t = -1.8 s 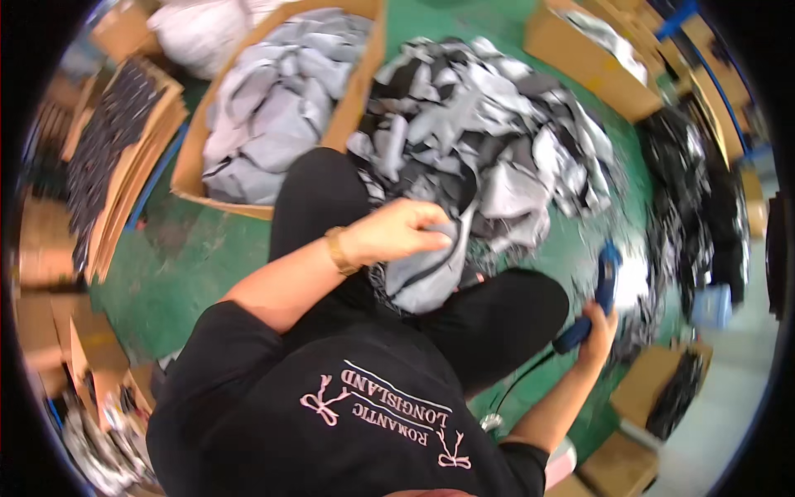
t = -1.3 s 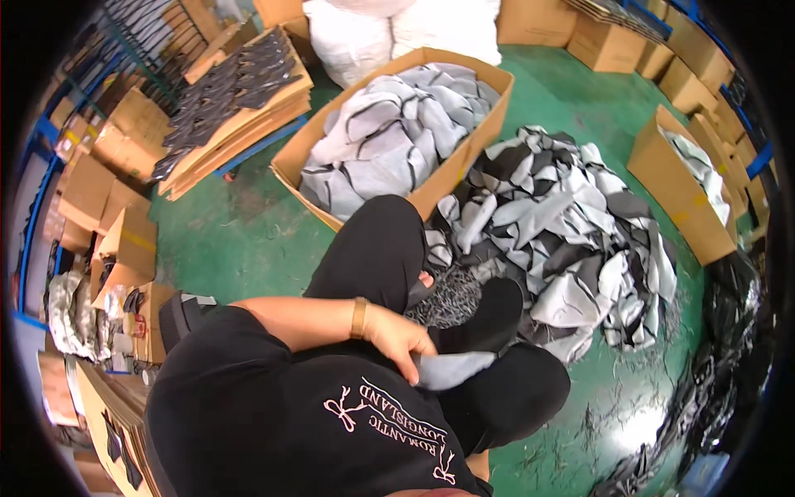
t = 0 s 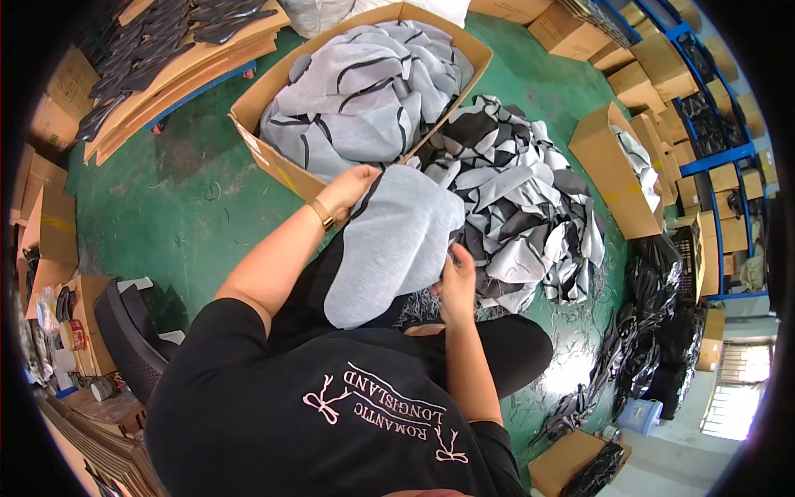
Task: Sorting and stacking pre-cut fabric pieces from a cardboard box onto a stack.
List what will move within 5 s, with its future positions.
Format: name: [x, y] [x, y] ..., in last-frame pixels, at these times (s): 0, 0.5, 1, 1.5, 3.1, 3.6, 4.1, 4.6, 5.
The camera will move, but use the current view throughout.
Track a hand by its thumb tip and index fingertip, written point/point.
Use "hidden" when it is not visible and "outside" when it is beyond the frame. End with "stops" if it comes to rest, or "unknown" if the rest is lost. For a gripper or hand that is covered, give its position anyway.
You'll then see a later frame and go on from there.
grey fabric piece with black trim: [395, 242] [384, 217] [384, 217] hidden hidden hidden hidden hidden hidden
grey fabric piece with black trim: hidden [374, 115] [377, 65] [374, 239] [404, 206] [424, 185] stops
grey fabric piece with black trim: hidden hidden hidden hidden hidden hidden [396, 9] [396, 183] [476, 244]
left hand: [382, 176]/[388, 181] [370, 125]/[361, 94] [389, 78]/[387, 74] [426, 115]/[427, 77] [390, 163]/[391, 156] [409, 97]/[424, 84] [371, 65]/[375, 61] [372, 76]/[396, 113] [332, 230]/[382, 245]
right hand: [448, 253]/[448, 248] [352, 308]/[352, 267] [460, 174]/[434, 156] [466, 252]/[420, 178] [375, 260]/[391, 216] [368, 279]/[373, 238] [397, 216]/[400, 187] [429, 258]/[401, 227] [513, 273]/[497, 259]

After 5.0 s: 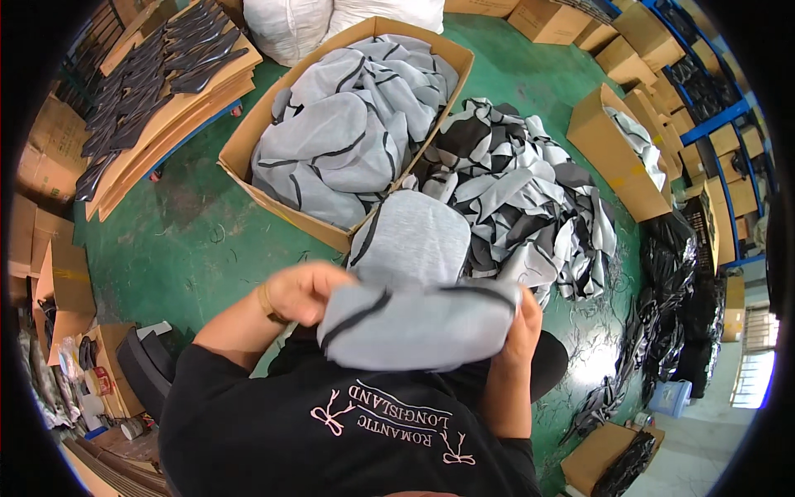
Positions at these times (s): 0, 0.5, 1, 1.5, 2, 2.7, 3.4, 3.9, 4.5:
grey fabric piece with black trim: [416, 326] [398, 269] [416, 230] [416, 230] [416, 230] hidden hidden hidden hidden
grey fabric piece with black trim: [320, 128] [320, 128] [323, 110] [326, 277] [382, 326] [398, 272] [392, 253] [392, 253] hidden
grey fabric piece with black trim: hidden hidden hidden [351, 143] [351, 143] [351, 143] [333, 153] [345, 260] [411, 235]
left hand: [318, 284]/[372, 287] [387, 200]/[390, 203] [336, 125]/[332, 115] [232, 204]/[285, 197] [358, 272]/[379, 286] [359, 216]/[360, 203] [346, 143]/[336, 138] [297, 156]/[333, 155] [370, 160]/[381, 151]
right hand: [509, 296]/[493, 281] [452, 279]/[454, 266] [402, 270]/[412, 238] [347, 258]/[345, 247] [488, 350]/[458, 311] [463, 244]/[461, 235] [373, 309]/[375, 271] [451, 278]/[361, 249] [495, 203]/[493, 188]

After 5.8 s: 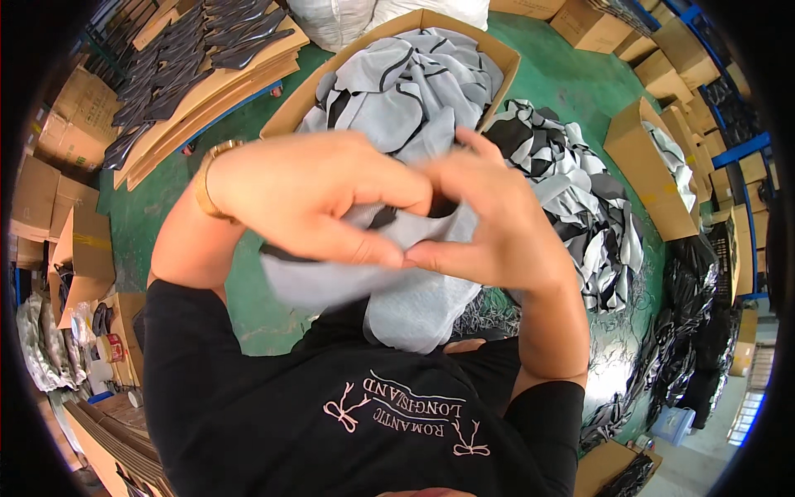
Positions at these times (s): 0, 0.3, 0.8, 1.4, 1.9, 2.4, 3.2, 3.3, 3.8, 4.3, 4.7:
grey fabric piece with black trim: [360, 258] [407, 330] [436, 242] [438, 263] [406, 327] [406, 327] hidden hidden hidden hidden hidden
grey fabric piece with black trim: hidden hidden hidden [335, 179] [401, 205] [458, 261] [426, 262] [412, 264] [433, 238] stops
grey fabric piece with black trim: hidden hidden hidden hidden hidden hidden hidden hidden [372, 122] [405, 216] [410, 326]
left hand: [375, 274]/[389, 227] [297, 341]/[327, 338] [451, 160]/[453, 170] [323, 183]/[324, 169] [328, 172]/[339, 153] [429, 174]/[464, 195] [424, 178]/[416, 189] [425, 183]/[414, 193] [378, 132]/[373, 115] [369, 240]/[364, 207] [422, 226]/[451, 288]
right hand: [428, 254]/[416, 182] [508, 295]/[516, 290] [472, 272]/[476, 261] [432, 327]/[432, 323] [437, 269]/[466, 181] [568, 291]/[559, 239] [495, 232]/[503, 217] [442, 251]/[454, 216] [375, 317]/[367, 286] [397, 256]/[402, 212] [503, 331]/[496, 310]

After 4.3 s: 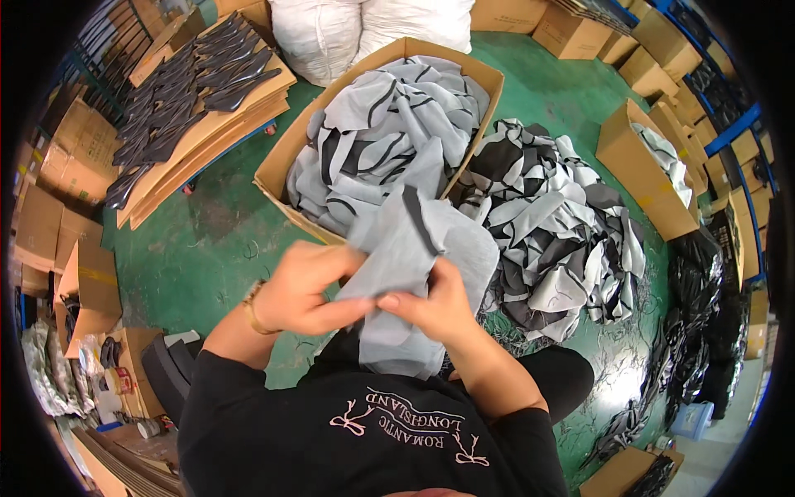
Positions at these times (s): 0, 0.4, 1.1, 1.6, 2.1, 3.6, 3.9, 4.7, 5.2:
grey fabric piece with black trim: [397, 255] [407, 360] [428, 299] [421, 295] [421, 295] hidden hidden hidden hidden
grey fabric piece with black trim: hidden hidden [418, 180] [419, 176] [391, 136] [433, 283] [434, 275] [429, 268] [429, 268]
grey fabric piece with black trim: hidden hidden hidden hidden hidden hidden hidden [377, 127] [425, 308]
left hand: [359, 282]/[353, 251] [408, 267]/[443, 322] [405, 232]/[407, 229] [411, 187]/[398, 176] [358, 160]/[376, 144] [408, 218]/[407, 218] [407, 230]/[407, 227] [371, 132]/[379, 112] [380, 242]/[422, 217]
right hand: [387, 296]/[391, 253] [493, 363]/[486, 342] [486, 270]/[480, 264] [419, 314]/[423, 280] [459, 248]/[432, 221] [495, 255]/[485, 249] [510, 253]/[517, 236] [427, 321]/[419, 298] [517, 304]/[480, 282]

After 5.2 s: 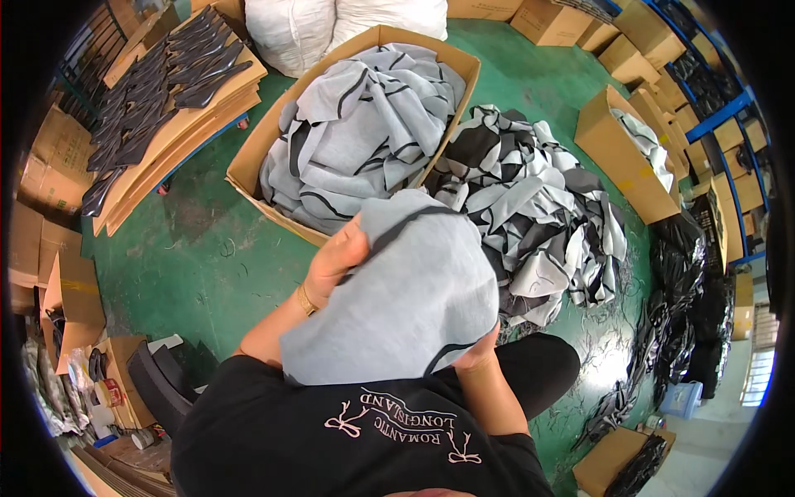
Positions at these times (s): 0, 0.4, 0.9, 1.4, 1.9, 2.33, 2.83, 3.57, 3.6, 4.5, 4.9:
grey fabric piece with black trim: [404, 298] [413, 245] [411, 280] [407, 284] [408, 263] [408, 263] [408, 263] [408, 263] [408, 263] hidden hidden
grey fabric piece with black trim: hidden hidden hidden hidden hidden [272, 166] [298, 111] [473, 284] [474, 292] [410, 272] [409, 256]
left hand: [353, 233]/[396, 205] [381, 172]/[380, 180] [369, 222]/[366, 214] [407, 284]/[414, 241] [364, 371]/[392, 350] [304, 163]/[290, 153] [276, 100]/[290, 84] [396, 232]/[447, 240] [401, 239]/[444, 242] [370, 229]/[377, 213] [303, 166]/[294, 144]
right hand: [498, 289]/[458, 269] [487, 206]/[473, 203] [495, 249]/[493, 246] [456, 321]/[435, 315] [397, 322]/[395, 289] [362, 339]/[348, 308] [377, 285]/[370, 263] [574, 287]/[539, 247] [578, 286]/[545, 249] [471, 249]/[480, 224] [384, 291]/[388, 248]

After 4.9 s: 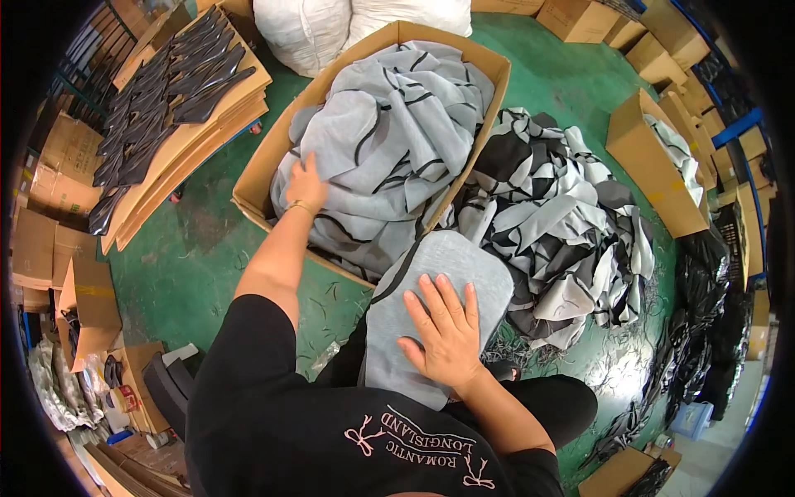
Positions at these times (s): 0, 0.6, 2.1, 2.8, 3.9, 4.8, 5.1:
grey fabric piece with black trim: [335, 134] [365, 355] [444, 317] [449, 307] [449, 307] hidden hidden
grey fabric piece with black trim: hidden hidden hidden [438, 138] [436, 444] [429, 323] [443, 311]
left hand: [321, 180]/[311, 156] [376, 396]/[362, 380] [404, 251]/[407, 239] [412, 145]/[417, 138] [323, 460]/[392, 421] [405, 254]/[418, 241] [422, 182]/[408, 182]
right hand: [403, 341]/[410, 296] [455, 224]/[394, 230] [423, 320]/[439, 275] [417, 323]/[432, 281] [554, 404]/[544, 388] [464, 296]/[482, 258] [422, 329]/[438, 281]

